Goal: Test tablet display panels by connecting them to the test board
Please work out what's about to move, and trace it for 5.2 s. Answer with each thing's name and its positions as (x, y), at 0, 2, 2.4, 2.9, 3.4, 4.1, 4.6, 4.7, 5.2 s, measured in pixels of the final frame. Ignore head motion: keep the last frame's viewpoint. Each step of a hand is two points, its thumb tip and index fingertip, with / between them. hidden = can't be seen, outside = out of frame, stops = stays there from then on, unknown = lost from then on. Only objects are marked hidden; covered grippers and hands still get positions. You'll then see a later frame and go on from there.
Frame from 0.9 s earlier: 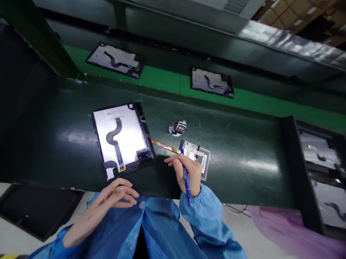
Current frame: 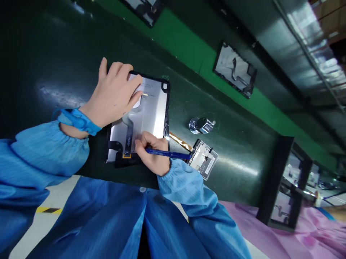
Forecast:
tablet display panel: (138, 119) (139, 121) (141, 127) (149, 135) (157, 138) (170, 144) stops
blue pen: (168, 154) (181, 153) (178, 153) (205, 159) (211, 158) (217, 162) (209, 165) (209, 165) (203, 165)
orange ribbon cable: (181, 142) hidden hidden (190, 133) (190, 133) (186, 140) (179, 145) (179, 145) (176, 143)
left hand: (142, 93)/(143, 86) (123, 169)/(121, 141) (128, 146)/(121, 131) (138, 151)/(125, 121) unknown
right hand: (136, 141)/(148, 151) (177, 144)/(180, 145) (176, 144)/(178, 146) (200, 140)/(207, 144) (203, 141)/(208, 140) (197, 148)/(204, 145) (188, 150)/(196, 148) (189, 149)/(196, 148) (188, 149)/(194, 149)

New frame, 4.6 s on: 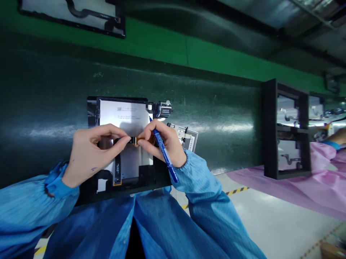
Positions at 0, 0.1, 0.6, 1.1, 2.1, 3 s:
blue pen: (164, 152) (164, 152) (160, 154) (165, 154) (162, 154) (157, 195)
orange ribbon cable: (138, 141) (139, 141) (136, 140) (138, 142) (137, 142) (148, 128)
left hand: (128, 137)/(126, 139) (128, 138)/(126, 139) (132, 143)/(132, 145) (130, 139)/(129, 140) (130, 140)/(129, 141) (78, 189)/(81, 158)
right hand: (136, 145)/(146, 139) (137, 144)/(147, 139) (138, 143)/(144, 142) (138, 144)/(147, 140) (137, 144)/(146, 143) (144, 181)/(148, 174)

